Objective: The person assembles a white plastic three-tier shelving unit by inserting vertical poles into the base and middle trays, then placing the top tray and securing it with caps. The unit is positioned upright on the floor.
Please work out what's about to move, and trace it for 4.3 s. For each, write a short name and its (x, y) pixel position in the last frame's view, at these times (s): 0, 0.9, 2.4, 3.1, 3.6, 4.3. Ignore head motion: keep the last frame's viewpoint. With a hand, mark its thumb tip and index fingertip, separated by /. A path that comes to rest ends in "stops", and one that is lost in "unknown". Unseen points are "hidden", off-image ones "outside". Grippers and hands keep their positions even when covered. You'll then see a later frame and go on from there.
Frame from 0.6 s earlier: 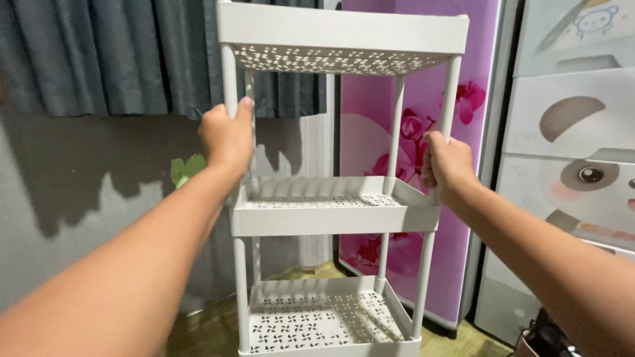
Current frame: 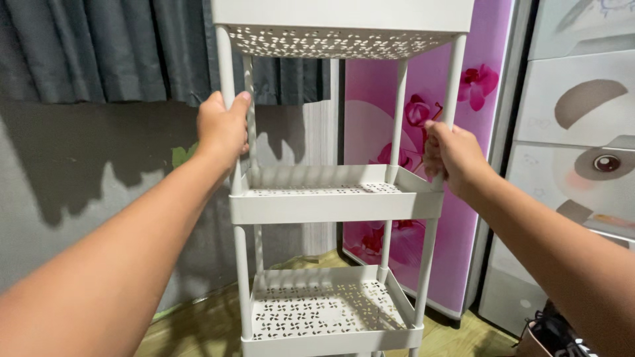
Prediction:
left hand: (246, 94)/(240, 108) (261, 191)/(263, 196) (267, 264)/(262, 266) (266, 261)/(266, 264) stops
right hand: (427, 125)/(442, 140) (413, 188)/(415, 207) (408, 273)/(410, 276) (405, 257)/(404, 263) (401, 254)/(412, 264) (404, 234)/(416, 244)

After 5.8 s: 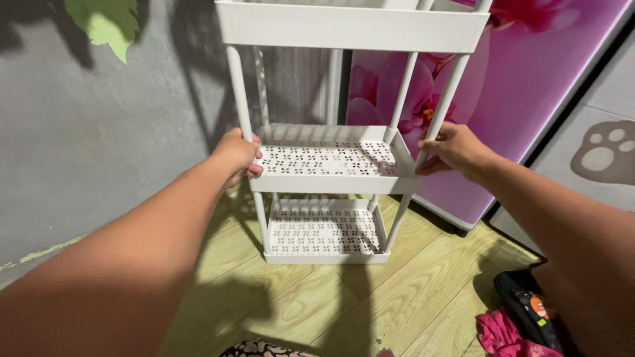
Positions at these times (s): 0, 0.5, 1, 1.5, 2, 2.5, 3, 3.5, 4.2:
white plastic tiered shelving unit: (340, 104) (336, 102) (336, 101) (336, 100) (347, 98) (361, 97) stops
left hand: (254, 146)/(256, 141) (255, 155)/(253, 141) (254, 170)/(238, 143) (275, 203)/(256, 166) (290, 200)/(269, 169) (304, 196)/(274, 158) (312, 237)/(269, 167) (299, 268)/(248, 171) (257, 322)/(220, 208)
right hand: (421, 141)/(419, 144) (413, 137)/(413, 140) (420, 167)/(423, 156) (396, 198)/(405, 166) (402, 201)/(416, 173) (424, 197)/(447, 162) (456, 232)/(485, 165) (477, 255)/(507, 174) (489, 302)/(522, 208)

